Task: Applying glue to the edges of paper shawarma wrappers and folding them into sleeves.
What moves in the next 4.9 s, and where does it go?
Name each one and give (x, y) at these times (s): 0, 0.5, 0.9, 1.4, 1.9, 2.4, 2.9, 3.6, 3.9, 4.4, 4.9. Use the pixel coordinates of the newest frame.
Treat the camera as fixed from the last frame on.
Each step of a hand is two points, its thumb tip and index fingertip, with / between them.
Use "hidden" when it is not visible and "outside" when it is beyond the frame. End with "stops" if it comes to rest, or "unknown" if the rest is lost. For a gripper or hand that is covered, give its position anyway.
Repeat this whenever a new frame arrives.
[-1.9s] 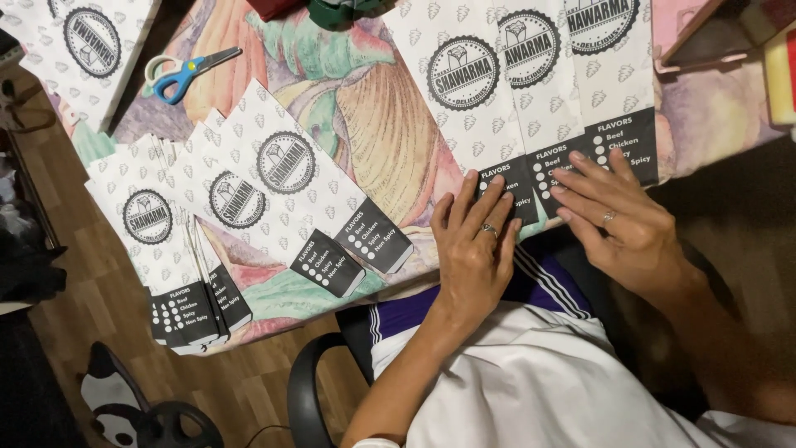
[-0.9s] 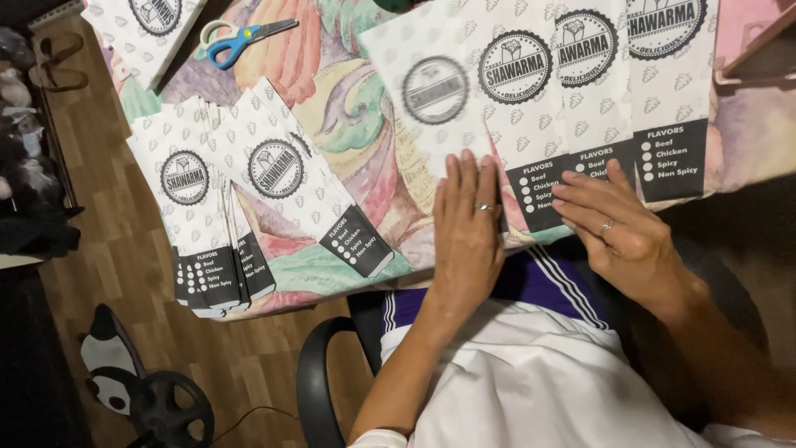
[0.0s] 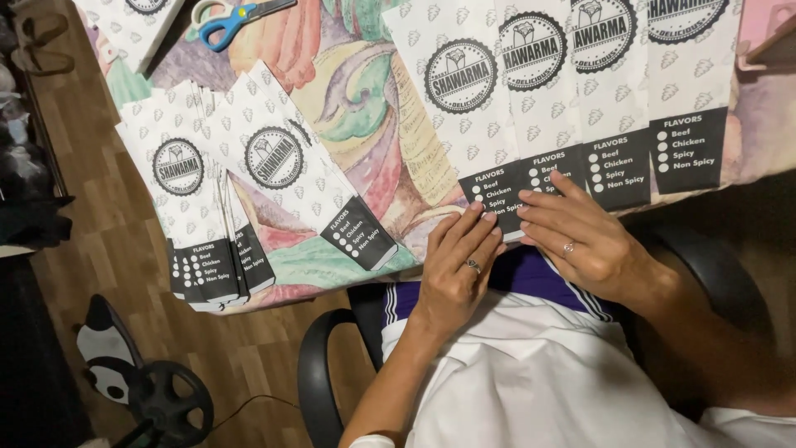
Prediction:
white and black shawarma wrapper: (295, 183) (295, 183) (295, 183) (361, 143) (408, 127) (408, 129) stops
white and black shawarma wrapper: hidden hidden hidden (301, 174) (301, 174) (301, 174) (301, 174) (301, 174) (329, 156) (357, 153) (354, 157)
left hand: (505, 246)/(501, 235) (496, 229)/(495, 224) (461, 253)/(483, 216) (427, 222)/(405, 187) (468, 213)/(452, 175) (455, 255)/(448, 244) (452, 257)/(449, 245) (397, 240)/(392, 230) (400, 235)/(375, 204) (406, 251)/(388, 224) (400, 272)/(393, 261)
right hand: (522, 241)/(525, 231) (518, 221)/(526, 225) (524, 218)/(521, 224) (538, 225)/(502, 215) (529, 226)/(502, 214) (516, 230)/(489, 223) (467, 251)/(466, 242) (474, 234)/(465, 237) (478, 235)/(458, 233) (474, 238)/(454, 234) (412, 270)/(406, 260)

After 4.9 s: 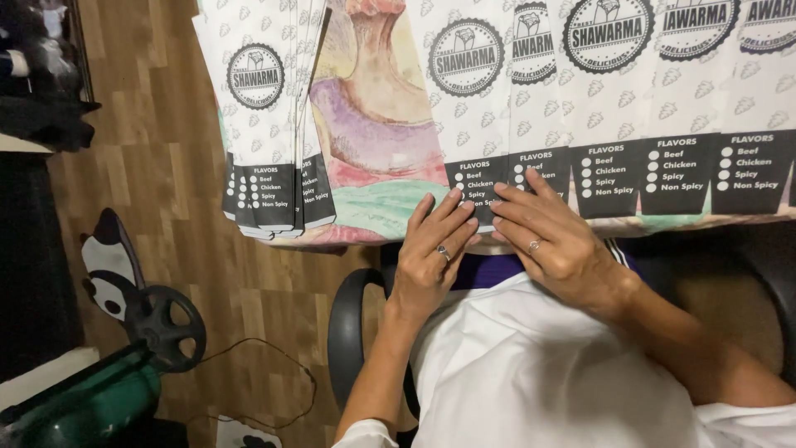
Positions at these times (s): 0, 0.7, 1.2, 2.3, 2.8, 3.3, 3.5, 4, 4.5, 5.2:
white and black shawarma wrapper: hidden hidden hidden (313, 102) (425, 102) (412, 105) stops
left hand: (476, 235)/(477, 222) (469, 218)/(470, 211) (317, 202)/(312, 186) (293, 179)/(290, 173) (433, 198)/(427, 165) (445, 198)/(427, 172) (423, 218)/(412, 199) (417, 240)/(418, 227) stops
right hand: (496, 235)/(494, 222) (502, 212)/(503, 222) (503, 220)/(502, 225) (502, 220)/(501, 225) (505, 221)/(502, 223) (527, 223)/(486, 217) (509, 226)/(479, 218) (439, 238)/(436, 232) (435, 226)/(439, 228) (442, 231)/(438, 230)

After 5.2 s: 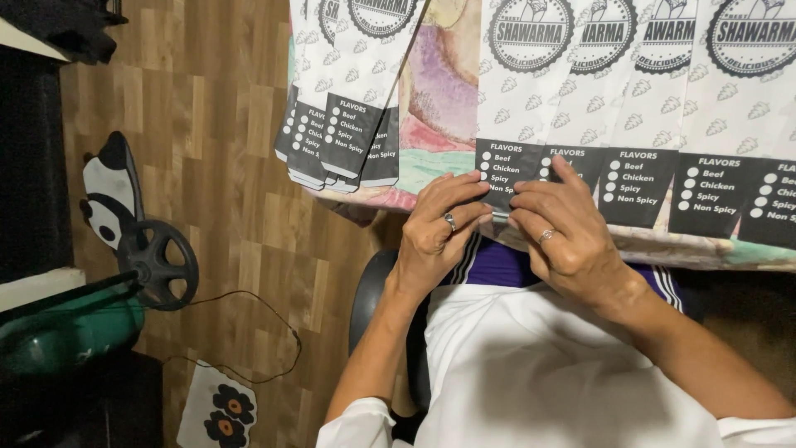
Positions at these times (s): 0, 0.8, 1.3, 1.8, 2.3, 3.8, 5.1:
white and black shawarma wrapper: hidden hidden hidden (383, 46) (443, 69) (452, 76) (455, 79)
left hand: (487, 216)/(488, 211) (495, 200)/(491, 200) (419, 173)/(426, 158) (382, 139)/(378, 124) (454, 186)/(475, 157) (436, 204)/(432, 200) (428, 194)/(429, 193)
right hand: (522, 217)/(517, 216) (514, 205)/(524, 207) (519, 206)/(514, 205) (525, 209)/(498, 203) (521, 216)/(497, 199) (450, 212)/(454, 210) (462, 200)/(463, 199)

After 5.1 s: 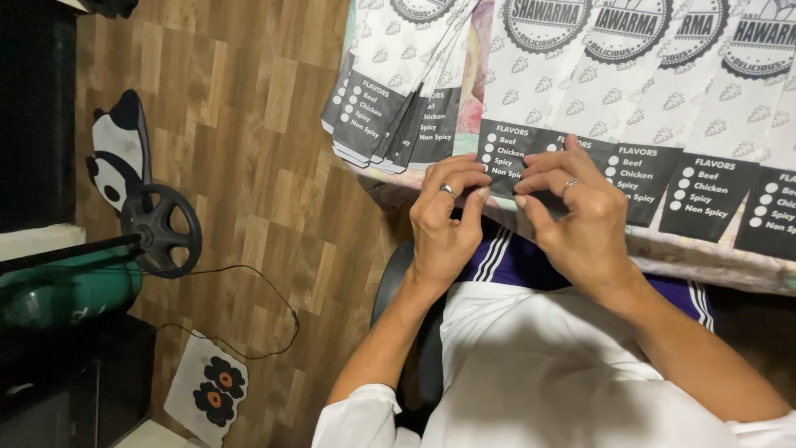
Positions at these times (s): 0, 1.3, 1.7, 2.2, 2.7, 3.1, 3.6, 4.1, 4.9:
white and black shawarma wrapper: hidden (407, 22) (422, 29) (462, 36) (466, 41) (459, 40) (455, 46) (459, 48) (560, 33)
stack of shawarma wrappers: (400, 52) (378, 23) (386, 24) stops
left hand: (484, 182)/(487, 181) (409, 100)/(392, 80) (477, 116)/(450, 107) (466, 140)/(487, 105) (472, 147)/(467, 110) (439, 191)/(438, 173) (432, 188)/(431, 178) (429, 171)/(426, 168) (426, 223)/(455, 191)
right hand: (518, 192)/(522, 191) (518, 195)/(518, 191) (518, 194)/(517, 190) (521, 197)/(507, 182) (516, 200)/(500, 180) (456, 195)/(457, 178) (440, 188)/(447, 183) (447, 176)/(458, 180) (474, 212)/(466, 205)

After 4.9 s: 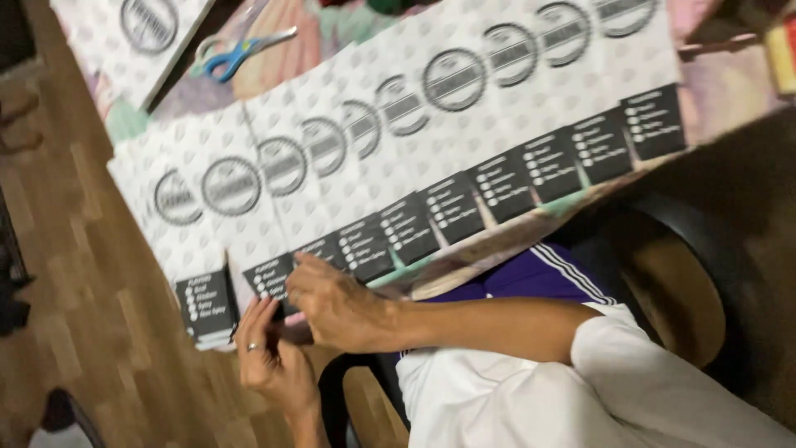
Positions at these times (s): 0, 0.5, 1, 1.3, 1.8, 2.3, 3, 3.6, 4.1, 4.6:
glue bottle with red tip: (784, 65) (771, 44) outside (784, 148) (744, 158) (740, 165) (706, 169) (727, 163) (713, 173) (652, 170)
left hand: (272, 339)/(273, 303) (339, 268)/(345, 251) (618, 137)/(623, 131) (620, 152)/(621, 130) (608, 176)/(615, 134) (623, 168)/(618, 132) (603, 156)/(615, 134) (583, 156)/(614, 135) (563, 154)/(564, 149) (559, 196)/(563, 148)
right hand: (307, 304)/(296, 305) (742, 78)/(758, 63) (752, 92)/outside (756, 152)/(786, 147) (709, 159)/(742, 161) (708, 173)/(756, 176) (672, 176)/(702, 177) (704, 172)/(777, 184) (697, 183)/(764, 189) (607, 184)/(634, 167)

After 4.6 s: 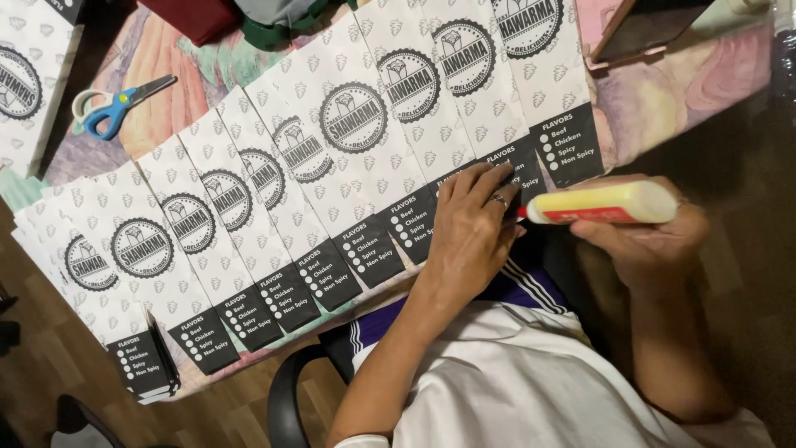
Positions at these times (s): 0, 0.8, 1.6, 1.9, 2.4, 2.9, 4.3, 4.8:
glue bottle with red tip: (604, 203) (606, 204) (631, 196) (676, 184) (588, 204) (530, 227) (562, 209) (552, 210)
left hand: (518, 230)/(514, 182) (502, 211)/(515, 185) (490, 213)/(512, 186) (479, 208)/(496, 183) (471, 235)/(462, 212) (471, 241)/(460, 214) (440, 235)/(461, 206) (441, 240)/(464, 206)
right hand: (564, 217)/(589, 196) (574, 215)/(607, 198) (603, 204)/(631, 201) (657, 195)/(714, 194) (564, 219)/(592, 193) (494, 246)/(509, 230) (535, 221)/(562, 198) (528, 222)/(546, 203)

